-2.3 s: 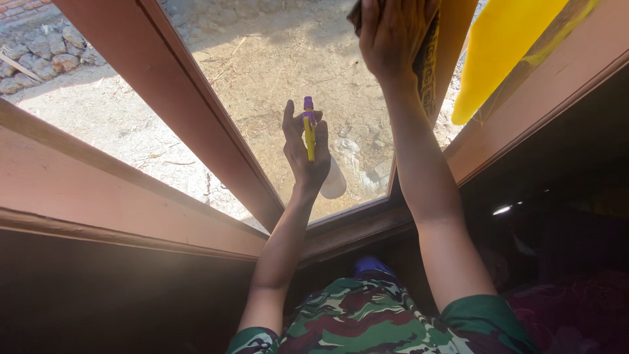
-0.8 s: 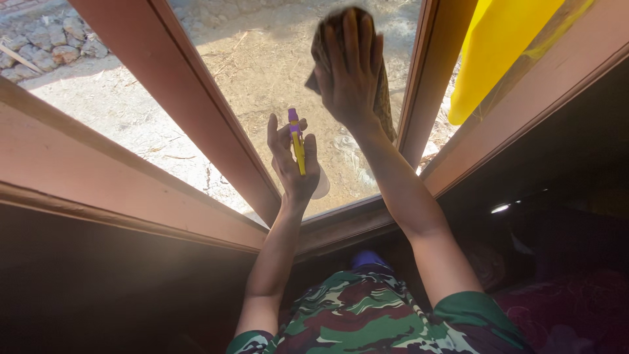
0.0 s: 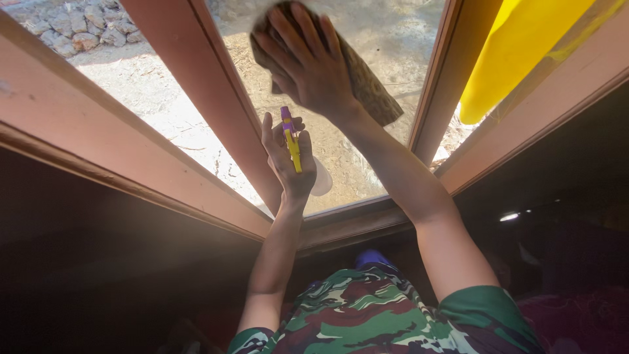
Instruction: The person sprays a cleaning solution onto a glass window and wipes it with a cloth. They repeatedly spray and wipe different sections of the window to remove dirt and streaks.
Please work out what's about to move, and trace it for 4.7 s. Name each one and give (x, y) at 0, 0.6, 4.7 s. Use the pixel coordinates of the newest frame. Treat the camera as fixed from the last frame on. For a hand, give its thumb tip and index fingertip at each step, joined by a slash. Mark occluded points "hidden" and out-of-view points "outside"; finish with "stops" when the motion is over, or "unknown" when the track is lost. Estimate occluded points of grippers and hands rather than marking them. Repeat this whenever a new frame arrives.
brown patterned cloth: (322, 65) (313, 81) (328, 23)
right hand: (274, 67)/(266, 34) (260, 88)/(255, 56) (256, 24)/outside

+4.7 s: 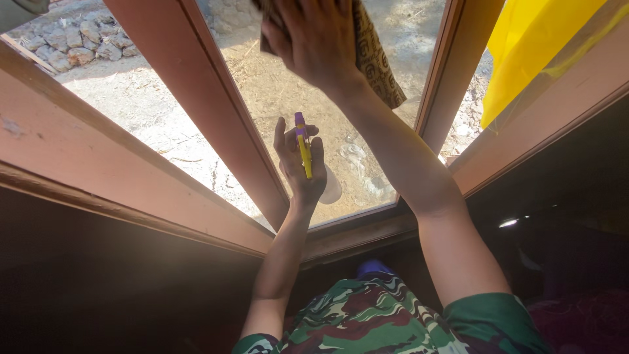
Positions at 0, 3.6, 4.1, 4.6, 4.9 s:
brown patterned cloth: (336, 34) hidden hidden (374, 27) (373, 32)

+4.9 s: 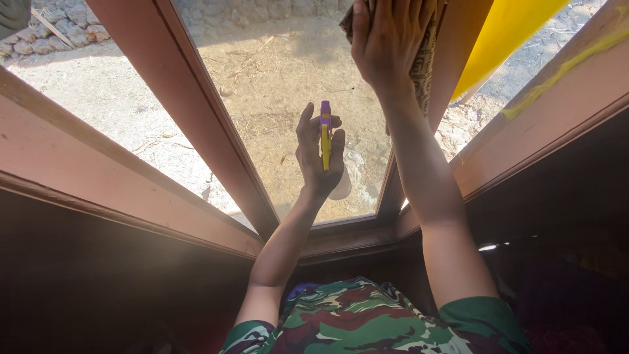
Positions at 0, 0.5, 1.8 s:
spray bottle with yellow and purple trigger head: (329, 152) (327, 152) (325, 136)
brown patterned cloth: (398, 37) (390, 57) (396, 80)
left hand: (339, 130)/(311, 106) (336, 129)/(306, 105) (339, 108)/(289, 86)
right hand: (359, 10)/outside (356, 47)/(376, 11) (366, 72)/(384, 38)

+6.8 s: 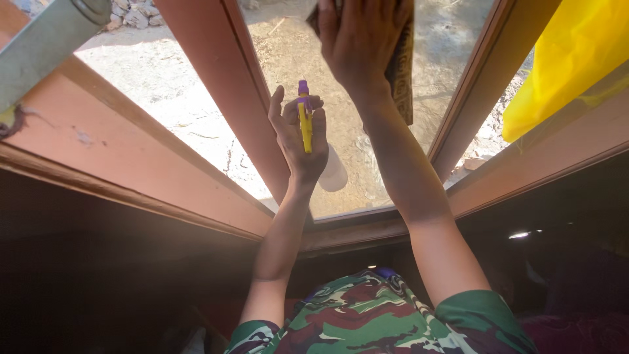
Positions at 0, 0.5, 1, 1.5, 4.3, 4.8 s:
spray bottle with yellow and purple trigger head: (313, 138) (315, 139) (317, 142) (318, 141) (326, 140) (326, 142)
brown patterned cloth: (371, 34) (412, 57) (449, 44) (421, 41) (412, 7) hidden
left hand: (318, 112)/(281, 89) (320, 115)/(284, 91) (322, 118)/(287, 92) (322, 116)/(288, 91) (333, 113)/(299, 86) (334, 115)/(300, 89)
right hand: (326, 6)/outside (390, 31)/outside (413, 17)/outside (383, 32)/outside outside unknown

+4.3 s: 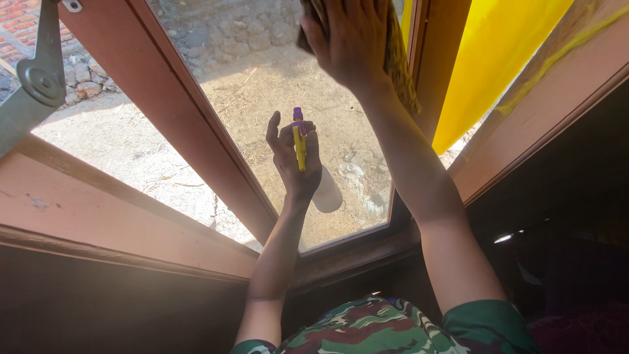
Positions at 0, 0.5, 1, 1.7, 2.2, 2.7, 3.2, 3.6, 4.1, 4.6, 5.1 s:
spray bottle with yellow and purple trigger head: (309, 158) (309, 160) (294, 165) (288, 168) (284, 174) (279, 181) (272, 182) (266, 184) (269, 182) (293, 178) (296, 177)
brown patterned cloth: (364, 34) hidden hidden (335, 110) (323, 106) (306, 101) (295, 106) (297, 124) (297, 128) (352, 101) (360, 99)
left hand: (312, 133)/(277, 113) (313, 135)/(278, 116) (296, 142)/(262, 123) (290, 148)/(257, 132) (284, 155)/(251, 140) (280, 162)/(245, 149) (274, 164)/(237, 153) (269, 167)/(231, 157) (270, 163)/(234, 153) (296, 161)/(263, 145) (301, 158)/(270, 141)

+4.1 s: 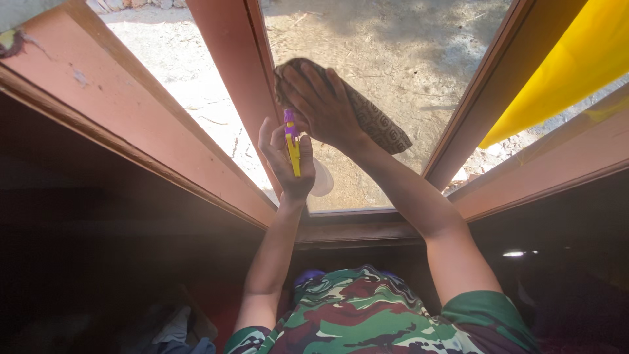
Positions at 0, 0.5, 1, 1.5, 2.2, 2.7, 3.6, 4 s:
spray bottle with yellow and purple trigger head: (299, 157) (324, 158) (327, 158) (326, 158) (328, 157) (328, 157) (319, 169) (318, 168)
brown patterned cloth: (338, 106) (403, 89) (411, 89) (425, 81) (401, 107) (417, 85) (368, 111) (365, 105)
left hand: (304, 138)/(270, 119) (330, 141)/(301, 117) (335, 139)/(309, 114) (334, 140)/(307, 114) (337, 138)/(310, 112) (337, 137)/(310, 111) (327, 151)/(298, 129) (326, 151)/(296, 127)
right hand: (288, 111)/(285, 78) (372, 74)/(394, 43) (384, 75)/(407, 45) (395, 67)/(426, 36) (385, 83)/(415, 59) (398, 65)/(435, 38) (321, 99)/(320, 70) (314, 95)/(311, 67)

